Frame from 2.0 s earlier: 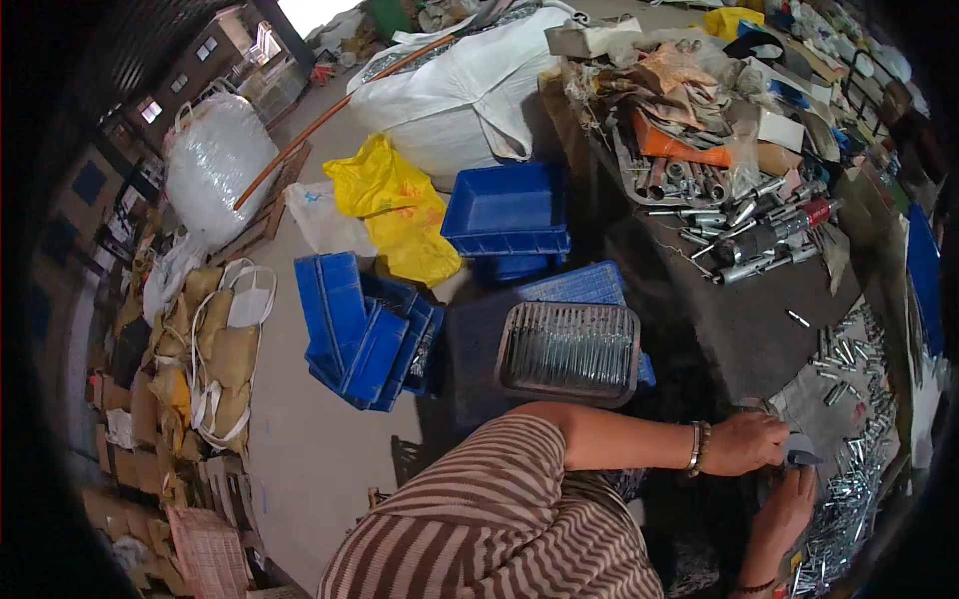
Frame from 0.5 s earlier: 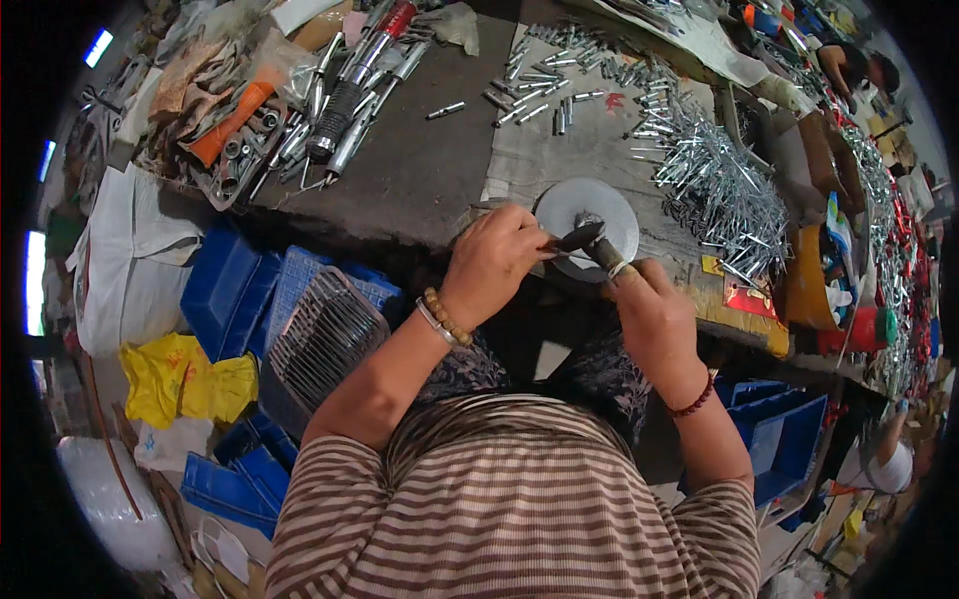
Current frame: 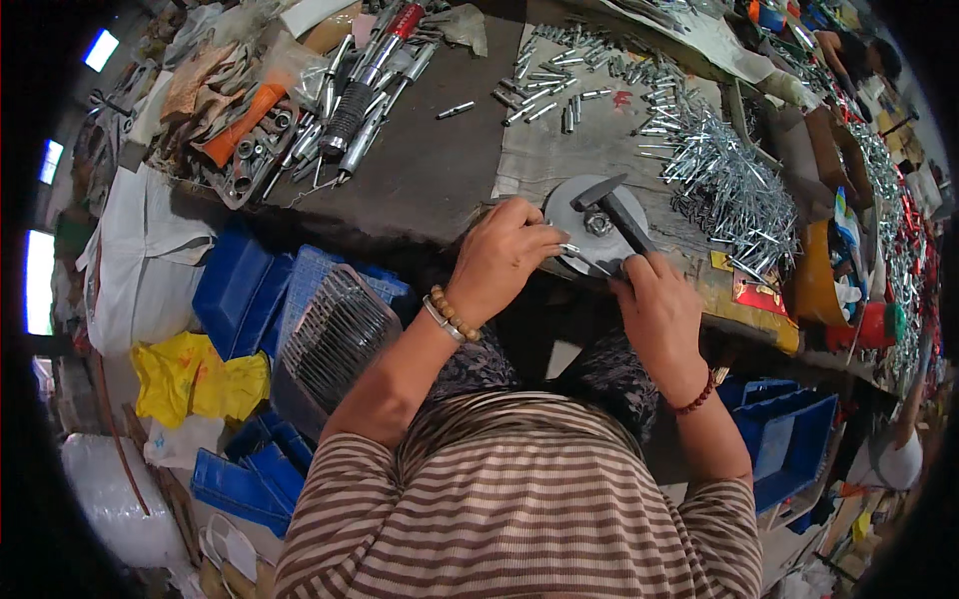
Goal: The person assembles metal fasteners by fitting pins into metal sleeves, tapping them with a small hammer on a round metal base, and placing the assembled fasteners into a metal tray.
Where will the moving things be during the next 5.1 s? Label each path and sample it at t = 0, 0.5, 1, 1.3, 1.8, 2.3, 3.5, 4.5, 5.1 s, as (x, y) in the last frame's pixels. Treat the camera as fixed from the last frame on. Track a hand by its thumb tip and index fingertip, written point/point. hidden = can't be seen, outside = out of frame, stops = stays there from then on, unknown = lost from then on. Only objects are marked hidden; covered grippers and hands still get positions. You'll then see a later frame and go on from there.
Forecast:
assembled metal fastener: (581, 258) (566, 270) (564, 271) (547, 275) (354, 335) (340, 331) hidden hidden hidden
metal sleeve: (456, 109) (456, 109) (456, 109) (456, 109) (456, 109) (456, 109) (500, 168) (573, 243) (573, 246)
thin metal pin: hidden hidden hidden hidden hidden hidden (737, 275) (603, 259) (598, 256)
left hand: (553, 251)/(562, 231) (552, 267)/(558, 229) (542, 273)/(530, 229) (536, 277)/(514, 234) (345, 321)/(326, 309) (339, 322)/(322, 313) (501, 177)/(495, 165) (558, 249)/(561, 238) (554, 248)/(558, 239)
right hand: (617, 286)/(630, 275) (577, 309)/(580, 310) (564, 327)/(559, 323) (545, 332)/(540, 323) (530, 332)/(523, 325) (532, 333)/(523, 328) (742, 284)/(748, 277) (631, 272)/(633, 265) (627, 278)/(628, 266)

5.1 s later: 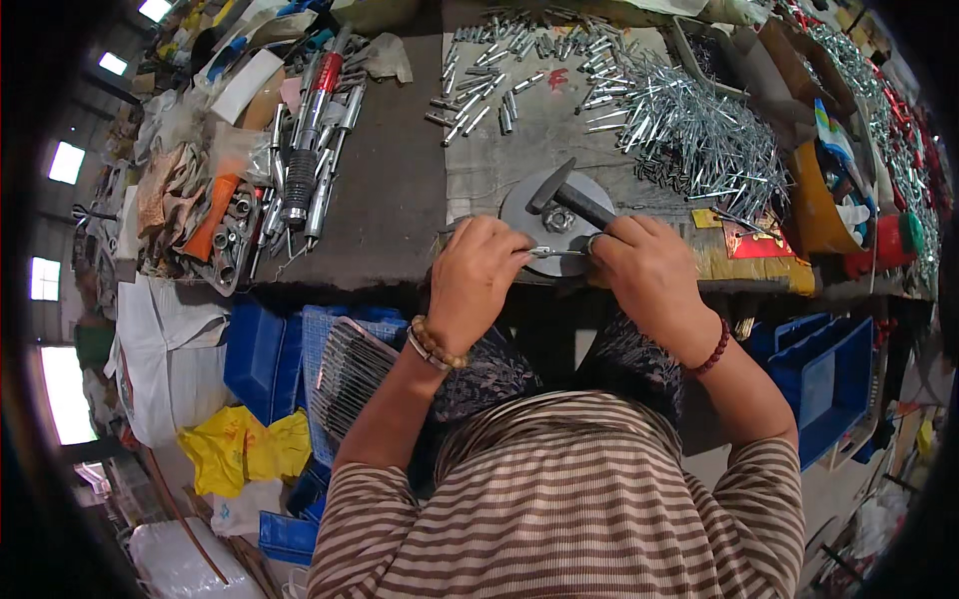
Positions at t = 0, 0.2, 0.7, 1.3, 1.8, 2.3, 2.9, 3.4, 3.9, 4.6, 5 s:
small hammer: (583, 205) (583, 205) (583, 205) (583, 205) (583, 205) (583, 205) (588, 203) (587, 249) (591, 221) (601, 201) (601, 201)
metal sleeve: (538, 252) (540, 253) (537, 255) (538, 251) (535, 256) (535, 255) (538, 254) (536, 249) (541, 252) (537, 254) (515, 268)
thin metal pin: (569, 253) (565, 255) (579, 262) (569, 255) hidden hidden (583, 257) (588, 239) (577, 246) (568, 292) (543, 309)
left hand: (523, 257)/(524, 247) (523, 259)/(524, 249) (519, 260)/(522, 249) (528, 259)/(528, 249) (532, 258)/(530, 250) (531, 256)/(528, 250) (531, 254)/(530, 250) (525, 253)/(526, 243) (526, 254)/(527, 243) (523, 269)/(518, 232) (531, 291)/(497, 246)
right hand: (607, 267)/(602, 255) (597, 265)/(593, 258) (655, 215)/(662, 201) (582, 247)/(595, 232) (570, 251)/(571, 235) (572, 251)/(567, 233) (625, 235)/(624, 210) (626, 288)/(612, 271) (627, 273)/(615, 245) (584, 317)/(590, 307) (547, 344)/(544, 335)

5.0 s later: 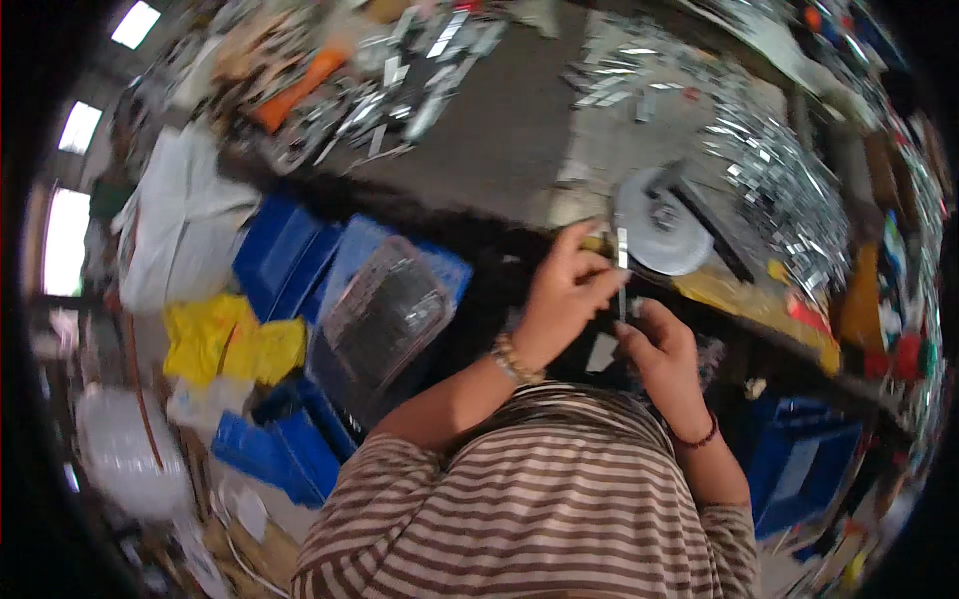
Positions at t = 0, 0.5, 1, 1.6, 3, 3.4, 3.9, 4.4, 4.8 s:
metal sleeve: (622, 249) (388, 269) (374, 289) hidden hidden hidden hidden hidden hidden
thin metal pin: (622, 298) (409, 312) hidden hidden hidden hidden hidden hidden hidden
metal sleeve: hidden hidden hidden hidden (635, 213) (643, 235) (642, 245) stops
left hand: (619, 276)/(598, 223) (397, 285)/(376, 260) (380, 294)/(366, 282) (414, 186)/(408, 175) (633, 225)/(647, 201) (644, 243)/(642, 235) (630, 250)/(633, 233) (629, 245)/(630, 234) (625, 247)/(626, 238)
right hand: (614, 332)/(612, 323) (598, 340)/(594, 317) (593, 344)/(589, 328) (580, 355)/(582, 336) (792, 301)/(797, 297) (766, 268)/(780, 260) (691, 285)/(700, 276) (683, 271)/(690, 262) (673, 267)/(680, 260)

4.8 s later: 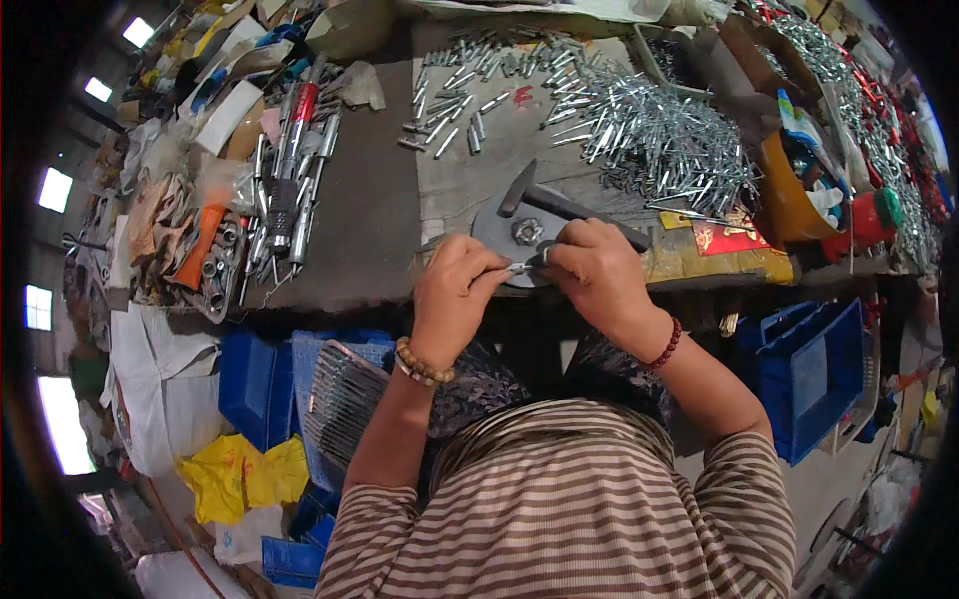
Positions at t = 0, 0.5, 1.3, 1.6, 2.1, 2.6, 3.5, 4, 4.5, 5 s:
small hammer: (569, 211) (569, 211) (569, 211) (569, 211) (569, 211) (572, 239) (572, 237) (565, 236) stops
metal sleeve: (517, 268) (512, 269) (504, 265) (517, 266) (516, 266) (518, 265) (522, 276) (502, 278) (334, 365) (331, 400)
thin metal pin: (539, 267) (556, 267) hidden hidden hidden (559, 266) (551, 286) (522, 322) (370, 395) hidden
left hand: (501, 275)/(497, 267) (501, 277)/(497, 269) (502, 273)/(494, 270) (505, 273)/(501, 268) (506, 274)/(502, 269) (507, 272)/(500, 266) (503, 276)/(503, 260) (503, 298)/(478, 259) (349, 383)/(326, 368) (338, 403)/(324, 398)
right hand: (554, 271)/(556, 262) (625, 193)/(631, 181) (530, 255)/(510, 228) (538, 261)/(530, 224) (546, 252)/(537, 226) (608, 269)/(600, 249) (581, 299)/(580, 286) (529, 353)/(530, 342) (529, 360)/(517, 335) (525, 357)/(514, 340)

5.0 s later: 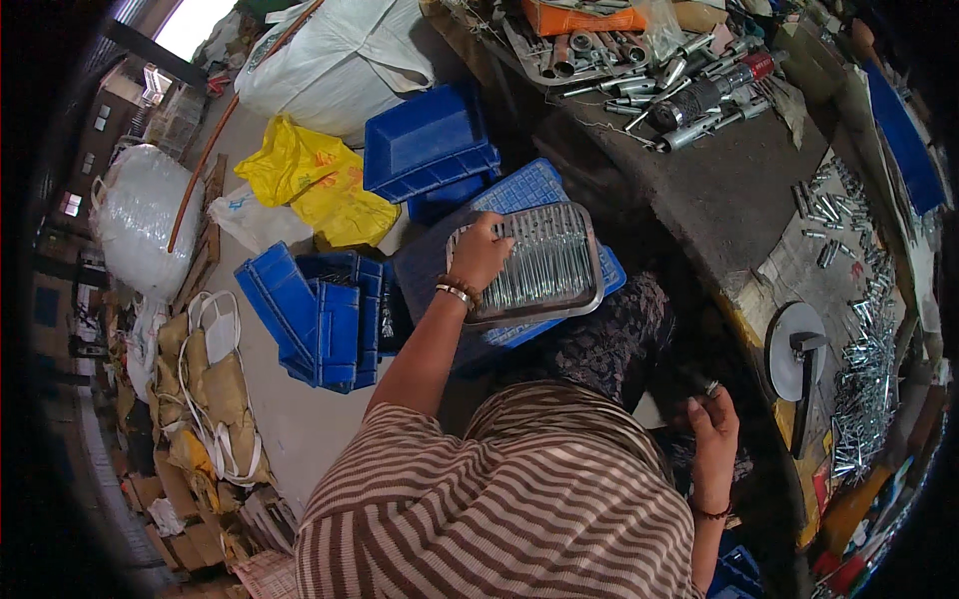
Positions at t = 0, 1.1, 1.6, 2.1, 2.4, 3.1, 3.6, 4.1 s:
metal sleeve: hidden (809, 225) (779, 329) (773, 353) (770, 350) (770, 355) stops
left hand: (510, 242)/(500, 223) (802, 226)/(797, 212) (773, 324)/(776, 311) (761, 347)/(770, 337) stops
right hand: (694, 403)/(697, 383) (735, 439)/(742, 431) (822, 438)/(826, 436) (781, 410)/(794, 405) (780, 403)/(788, 401) (802, 399)/(808, 396) (836, 401)/(838, 406) (782, 376)/(795, 371)

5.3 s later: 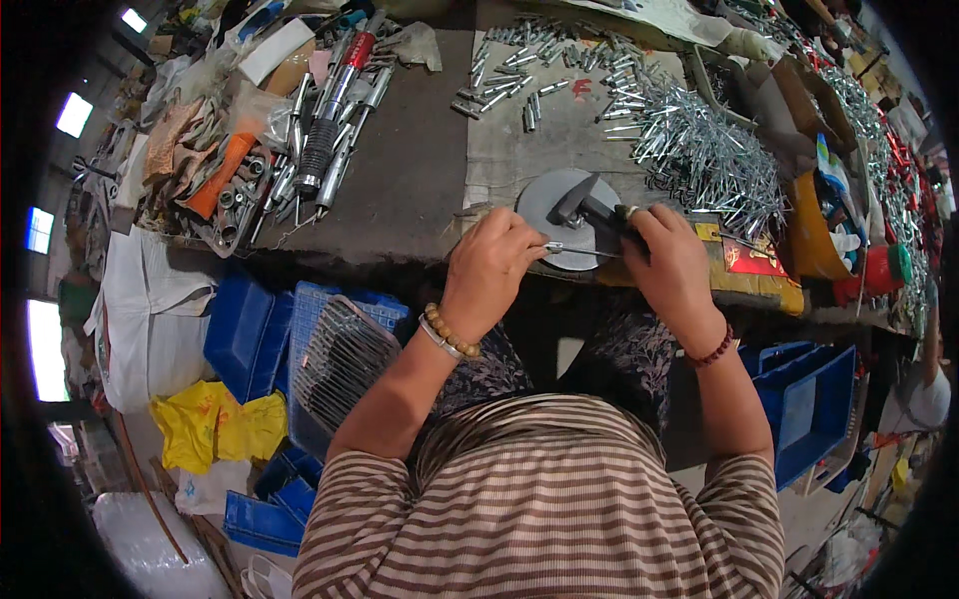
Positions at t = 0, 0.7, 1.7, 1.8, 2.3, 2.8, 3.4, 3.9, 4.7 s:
metal sleeve: (551, 246) (553, 247) (488, 264) (432, 277) (318, 364) hidden hidden hidden hidden
thin metal pin: (590, 252) (588, 250) (500, 327) (450, 327) hidden hidden hidden hidden hidden
metal sleeve: (466, 109) hidden hidden hidden hidden hidden hidden (465, 124) (540, 243)
thin metal pin: hidden hidden hidden hidden hidden hidden hidden (722, 232) (583, 250)
left hand: (537, 252)/(536, 241) (539, 252)/(535, 243) (496, 292)/(465, 247) (440, 303)/(410, 268) (327, 369)/(310, 362) (299, 343)/(285, 336) (461, 119)/(456, 110) (458, 143)/(452, 123) (538, 249)/(535, 236)
right hand: (632, 242)/(633, 221) (626, 245)/(623, 224) (536, 347)/(529, 312) (537, 348)/(528, 311) (525, 347)/(514, 325) (539, 346)/(534, 333) (570, 350)/(569, 332) (730, 249)/(731, 246) (604, 259)/(607, 246)

